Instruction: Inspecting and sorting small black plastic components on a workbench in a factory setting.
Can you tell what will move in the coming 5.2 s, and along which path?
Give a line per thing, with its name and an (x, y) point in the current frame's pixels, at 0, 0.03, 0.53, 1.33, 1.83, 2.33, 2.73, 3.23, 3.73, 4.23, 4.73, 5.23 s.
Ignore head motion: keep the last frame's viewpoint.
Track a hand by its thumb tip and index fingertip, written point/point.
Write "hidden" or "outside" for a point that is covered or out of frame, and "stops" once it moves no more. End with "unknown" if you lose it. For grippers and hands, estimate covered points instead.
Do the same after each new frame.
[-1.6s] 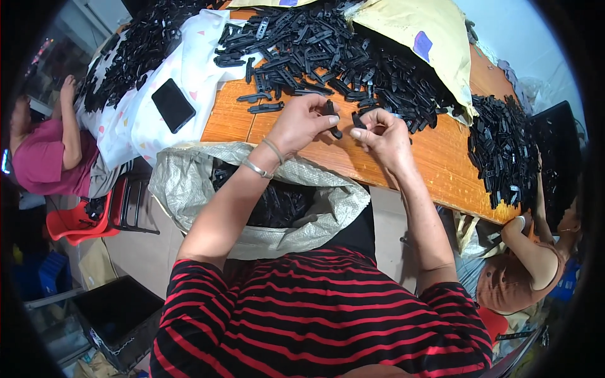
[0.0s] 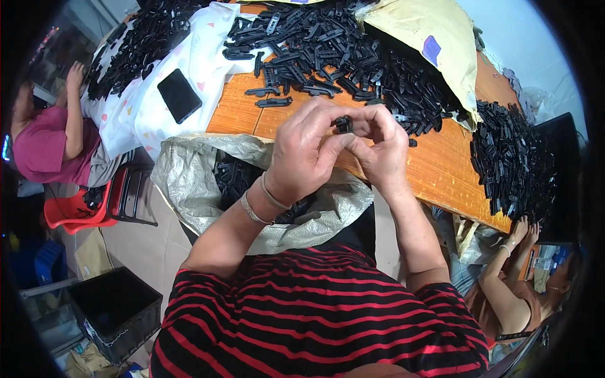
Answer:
long black plastic clip part: (340, 124) (341, 125) (298, 153) hidden hidden hidden hidden hidden hidden hidden hidden hidden
short black plastic clip part: (347, 125) (347, 126) (302, 160) hidden hidden hidden hidden hidden hidden hidden hidden hidden
long black plastic clip part: (274, 102) (274, 102) (274, 102) (279, 103) (288, 111) (288, 117) (294, 123) (272, 158) hidden hidden hidden hidden
short black plastic clip part: (411, 143) (411, 143) (411, 143) (386, 140) (298, 110) (298, 120) (299, 125) (279, 163) hidden hidden hidden hidden
long black plastic clip part: (262, 92) (262, 92) (262, 92) (262, 92) (262, 92) (262, 92) (262, 92) (262, 92) (262, 92) (271, 95) (299, 99) (303, 105)
short black plastic clip part: hidden hidden hidden hidden hidden hidden hidden (376, 112) (374, 112) (375, 111) (370, 98) (316, 101)
left hand: (346, 134)/(349, 111) (346, 135)/(349, 113) (304, 155)/(304, 152) (273, 104)/(269, 95) (297, 118)/(299, 105) (297, 130)/(297, 108) (290, 133)/(294, 113) (273, 157)/(275, 144) (256, 107)/(256, 99) (264, 98)/(259, 92) (296, 91)/(301, 90) (313, 111)/(315, 93)
right hand: (336, 135)/(350, 115) (336, 136)/(350, 117) (310, 172)/(324, 156) (390, 143)/(394, 135) (312, 115)/(309, 100) (306, 126)/(307, 108) (297, 135)/(312, 114) (282, 172)/(297, 156) (380, 119)/(381, 106) (374, 121)/(388, 108) (370, 107)/(378, 100) (324, 110)/(324, 94)

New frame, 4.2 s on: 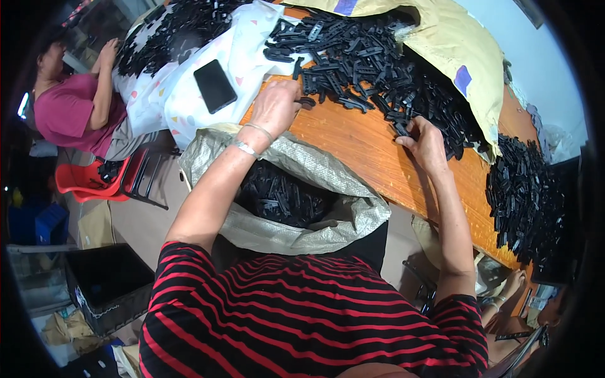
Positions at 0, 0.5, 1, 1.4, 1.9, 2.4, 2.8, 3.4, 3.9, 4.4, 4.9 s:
long black plastic clip part: (304, 101) (332, 110) (336, 116) (335, 115) (340, 123) (346, 118) (337, 119) (335, 117) (335, 126) (342, 126) (339, 131)
short black plastic clip part: (402, 131) (399, 119) (353, 115) (349, 114) (353, 125) (357, 121) (352, 121) (349, 120) (349, 130) stops
left hand: (297, 104)/(293, 97) (330, 102)/(335, 101) (344, 123)/(349, 106) (344, 124)/(348, 104) (347, 135)/(350, 108) (352, 130)/(353, 106) (342, 130)/(345, 108) (338, 127)/(340, 109) (341, 133)/(342, 114) (348, 141)/(350, 111) (342, 140)/(344, 120)
right hand: (399, 141)/(413, 130) (397, 127)/(406, 121) (356, 124)/(358, 109) (356, 121)/(354, 106) (347, 140)/(359, 117) (349, 131)/(359, 110) (352, 130)/(357, 112) (352, 127)/(352, 111) (345, 140)/(352, 117) (343, 142)/(358, 123) (339, 143)/(358, 130)

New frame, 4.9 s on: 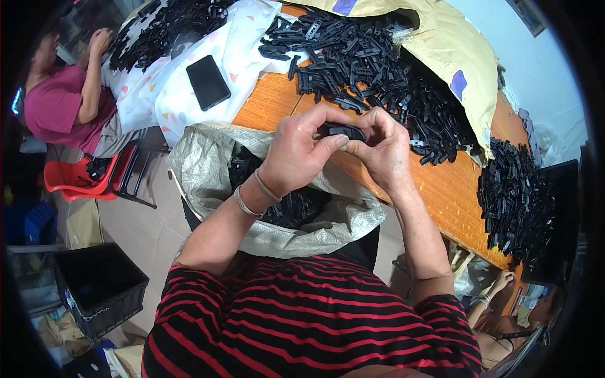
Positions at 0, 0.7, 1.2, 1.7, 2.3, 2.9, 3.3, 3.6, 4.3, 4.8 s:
long black plastic clip part: (302, 83) (302, 83) (302, 89) (299, 102) (300, 106) (301, 105) (302, 108) (311, 118) (296, 138) hidden
short black plastic clip part: hidden (390, 132) (383, 151) (371, 139) (323, 103) (322, 110) (319, 115) (323, 122) (304, 148) hidden
left hand: (341, 140)/(343, 121) (295, 138)/(302, 126) (292, 86)/(299, 83) (288, 99)/(286, 92) (314, 120)/(311, 108) (310, 113)/(299, 87) (317, 122)/(306, 87) (318, 129)/(312, 95) (296, 142)/(296, 124) (339, 109)/(343, 101)
right hand: (337, 143)/(356, 131) (391, 141)/(395, 130) (389, 156)/(384, 143) (372, 148)/(377, 136) (329, 108)/(330, 97) (326, 117)/(327, 105) (322, 123)/(325, 108) (315, 134)/(322, 115) (293, 164)/(308, 155) (390, 119)/(391, 112)

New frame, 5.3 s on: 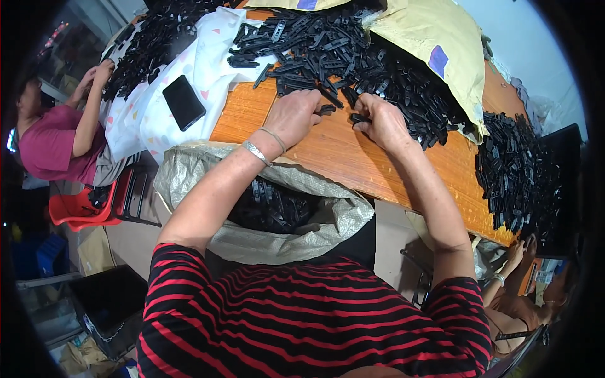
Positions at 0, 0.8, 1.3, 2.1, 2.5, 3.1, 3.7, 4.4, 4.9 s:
long black plastic clip part: (325, 110) (316, 112) (302, 112) (296, 131) (304, 128) (299, 132) hidden hidden hidden
short black plastic clip part: (359, 118) (334, 108) (339, 112) (318, 124) (326, 122) (327, 128) hidden hidden hidden
long black plastic clip part: hidden hidden hidden hidden hidden hidden (290, 95) (292, 96) (305, 108)
short black plastic clip part: hidden hidden hidden hidden hidden hidden (362, 119) (353, 132) (332, 111)
left hand: (316, 117)/(315, 104) (324, 113)/(324, 105) (305, 105)/(316, 97) (304, 109)/(311, 119) (313, 134)/(317, 114) (308, 141)/(306, 101) (265, 136)/(268, 125) (293, 98)/(292, 91) (304, 108)/(303, 93)
right hand: (359, 124)/(364, 110) (331, 103)/(335, 109) (344, 115)/(344, 104) (327, 127)/(319, 114) (321, 137)/(322, 113) (320, 139)/(330, 123) (367, 124)/(365, 114) (353, 136)/(352, 123) (334, 117)/(337, 108)

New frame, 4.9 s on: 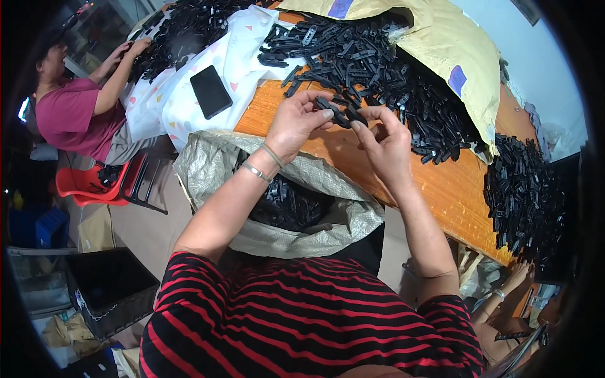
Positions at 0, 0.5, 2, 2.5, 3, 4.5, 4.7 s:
short black plastic clip part: (356, 116) (337, 115) hidden hidden hidden hidden hidden
long black plastic clip part: hidden hidden (333, 111) (319, 115) (334, 118) (293, 164) hidden
short black plastic clip part: hidden hidden (393, 126) (373, 134) (356, 116) (300, 172) hidden
left hand: (330, 111)/(330, 96) (331, 117)/(330, 94) (322, 108)/(326, 103) (321, 113)/(310, 108) (336, 117)/(335, 102) (300, 158)/(306, 151) (292, 157)/(300, 144)
right hand: (358, 123)/(361, 114) (339, 122)/(344, 112) (405, 135)/(393, 126) (377, 139)/(379, 128) (355, 124)/(358, 120) (300, 176)/(317, 168) (349, 139)/(355, 137)

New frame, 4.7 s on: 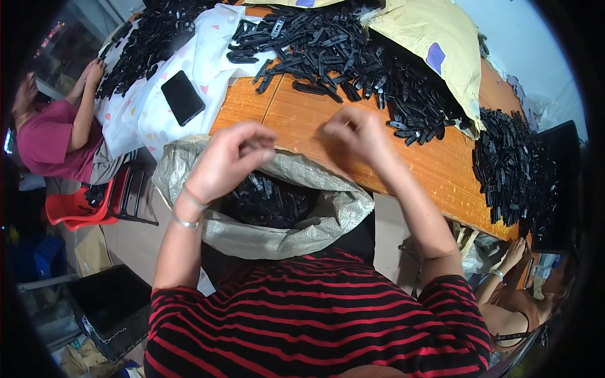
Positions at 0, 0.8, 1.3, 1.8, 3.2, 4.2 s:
long black plastic clip part: (309, 88) (314, 100) (310, 107) (312, 107) (312, 105) (277, 145)
short black plastic clip part: hidden (351, 114) (354, 124) (359, 124) (326, 112) (286, 150)
short black plastic clip part: (351, 92) (343, 115) stops
left hand: (270, 155)/(277, 141) (304, 101)/(300, 95) (303, 105)/(296, 101) (306, 109)/(305, 99) (320, 117)/(320, 99) (293, 148)/(289, 143)
right hand: (327, 129)/(333, 127) (343, 106)/(352, 104) (352, 114)/(362, 113) (369, 128)/(364, 116) (329, 118)/(330, 107) (286, 159)/(295, 147)

